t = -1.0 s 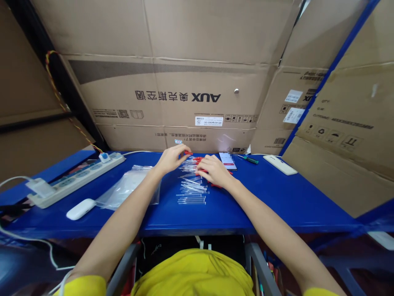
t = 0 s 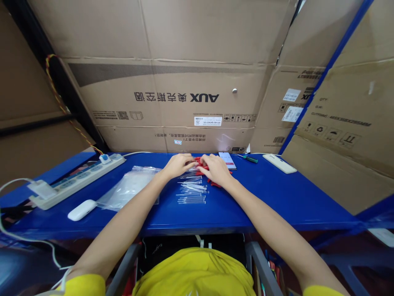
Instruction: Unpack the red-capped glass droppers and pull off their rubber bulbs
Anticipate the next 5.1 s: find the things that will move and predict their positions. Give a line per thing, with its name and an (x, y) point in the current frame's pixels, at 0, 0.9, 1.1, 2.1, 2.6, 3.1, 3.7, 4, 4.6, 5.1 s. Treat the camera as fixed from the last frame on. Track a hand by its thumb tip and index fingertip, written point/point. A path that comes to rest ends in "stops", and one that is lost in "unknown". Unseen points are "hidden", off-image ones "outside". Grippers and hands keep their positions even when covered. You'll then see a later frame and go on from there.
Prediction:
red-capped glass dropper: (196, 164) (199, 169) (197, 165) (197, 161) (168, 142) (188, 158) hidden hidden hidden hidden
left hand: (197, 163)/(195, 166) (203, 175)/(204, 174) (203, 165)/(203, 161) (197, 161)/(191, 166) (170, 142)/(168, 142) (193, 159)/(192, 156) (201, 162)/(199, 162) (199, 167)/(200, 166) (200, 170)/(201, 169) (200, 167)/(206, 161)
right hand: (197, 169)/(200, 166) (213, 166)/(215, 170) (210, 161)/(210, 164) (200, 166)/(203, 166) (205, 161)/(204, 160) (194, 178)/(195, 178) (200, 166)/(201, 164) (210, 163)/(213, 164) (214, 165)/(214, 169) (210, 161)/(209, 159)

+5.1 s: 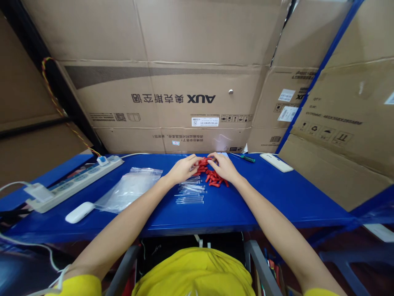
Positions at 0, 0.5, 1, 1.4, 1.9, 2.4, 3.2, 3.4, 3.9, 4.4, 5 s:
red-capped glass dropper: (196, 164) (196, 158) (197, 162) (195, 162) (160, 143) (186, 156) hidden hidden hidden hidden hidden
red-capped glass dropper: hidden hidden hidden hidden hidden hidden (196, 163) (192, 170) (195, 167) (198, 162) (198, 163)
left hand: (198, 168)/(204, 162) (202, 161)/(196, 159) (198, 161)/(191, 169) (195, 162)/(185, 168) (164, 141)/(162, 145) (188, 158)/(189, 155) (199, 164)/(198, 168) (198, 176)/(196, 174) (201, 171)/(199, 169) (201, 164)/(198, 161) (196, 164)/(195, 167)
right hand: (208, 161)/(207, 159) (201, 167)/(200, 169) (199, 165)/(200, 164) (199, 167)/(199, 167) (214, 154)/(213, 154) (193, 174)/(194, 174) (202, 165)/(200, 162) (209, 163)/(207, 162) (210, 166)/(211, 167) (203, 165)/(204, 168) (201, 168)/(205, 168)

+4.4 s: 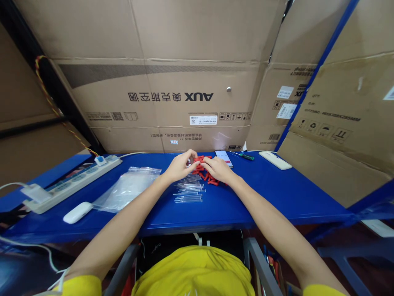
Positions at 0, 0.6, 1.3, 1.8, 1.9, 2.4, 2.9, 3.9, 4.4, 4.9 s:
red-capped glass dropper: (196, 160) (196, 162) (169, 141) (184, 155) (186, 157) hidden hidden hidden hidden hidden
left hand: (199, 162)/(197, 160) (194, 163)/(194, 165) (169, 143)/(170, 143) (185, 158)/(189, 157) (187, 159)/(191, 158) (197, 163)/(193, 168) (195, 169)/(194, 168) (200, 160)/(200, 152) (196, 160)/(195, 157) (191, 160)/(183, 166)
right hand: (201, 164)/(203, 167) (200, 166)/(203, 167) (203, 160)/(203, 160) (191, 176)/(190, 178) (191, 178)/(189, 178) (195, 167)/(197, 163) (210, 163)/(211, 161) (198, 166)/(199, 167) (201, 163)/(201, 164) (197, 164)/(199, 166)

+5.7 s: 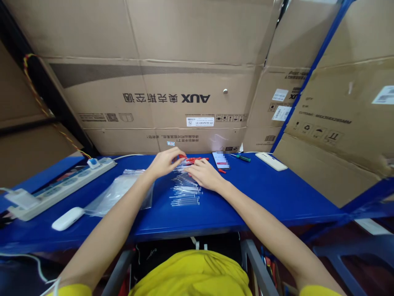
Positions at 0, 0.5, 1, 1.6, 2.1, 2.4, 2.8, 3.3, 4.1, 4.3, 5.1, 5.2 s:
red-capped glass dropper: hidden hidden (189, 166) (189, 168) (190, 167) (188, 155) (192, 162) (191, 162) (188, 161) stops
left hand: (183, 157)/(184, 156) (185, 163)/(186, 160) (190, 165)/(192, 163) (194, 168)/(195, 169) (191, 169)/(195, 167) (191, 160)/(193, 151) (192, 161)/(191, 164) (190, 161)/(188, 159) (186, 156)/(178, 156) unknown
right hand: (189, 174)/(186, 171) (191, 177)/(191, 178) (190, 177)/(191, 176) (205, 163)/(203, 160) (206, 165)/(204, 164) (201, 163)/(199, 160) (195, 168)/(197, 168) (192, 170)/(195, 169) (194, 167)/(195, 169) (210, 158)/(211, 160) (190, 177)/(194, 176) (189, 177)/(193, 176)

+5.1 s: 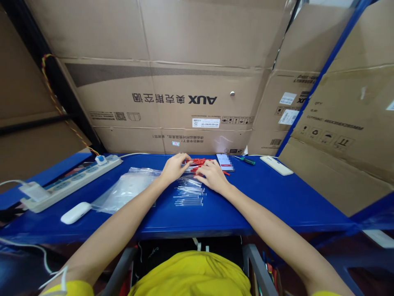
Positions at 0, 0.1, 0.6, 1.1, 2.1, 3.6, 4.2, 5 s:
left hand: (191, 162)/(190, 163) (191, 161)/(189, 162) (193, 162)/(192, 163) (201, 169)/(200, 161) (200, 170)/(201, 169) (195, 166)/(187, 171) (192, 159)/(186, 166) (195, 163)/(183, 169)
right hand: (194, 177)/(198, 176) (193, 178)/(197, 177) (193, 177)/(195, 178) (203, 169)/(200, 166) (216, 163)/(216, 165) (198, 172)/(199, 172) (196, 169)/(198, 161) (202, 170)/(201, 168)

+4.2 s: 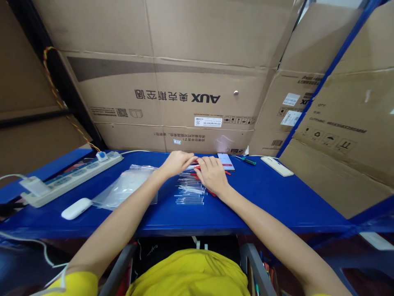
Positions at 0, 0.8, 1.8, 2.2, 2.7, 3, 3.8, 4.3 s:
red-capped glass dropper: (196, 161) (197, 162) (197, 161) (197, 161) (187, 152) (186, 156) (187, 159) hidden
red-capped glass dropper: hidden hidden hidden hidden hidden hidden (191, 178) (195, 162)
left hand: (194, 158)/(187, 165) (197, 161)/(184, 168) (195, 159)/(182, 164) (195, 159)/(183, 164) (184, 150)/(179, 157) (188, 159)/(186, 157) (190, 161)/(190, 158) (200, 163)/(196, 159)
right hand: (197, 168)/(199, 160) (203, 169)/(202, 167) (203, 167)/(202, 166) (202, 167)/(202, 166) (213, 162)/(215, 164) (196, 166)/(197, 167) (189, 183)/(193, 181) (199, 167)/(198, 165)

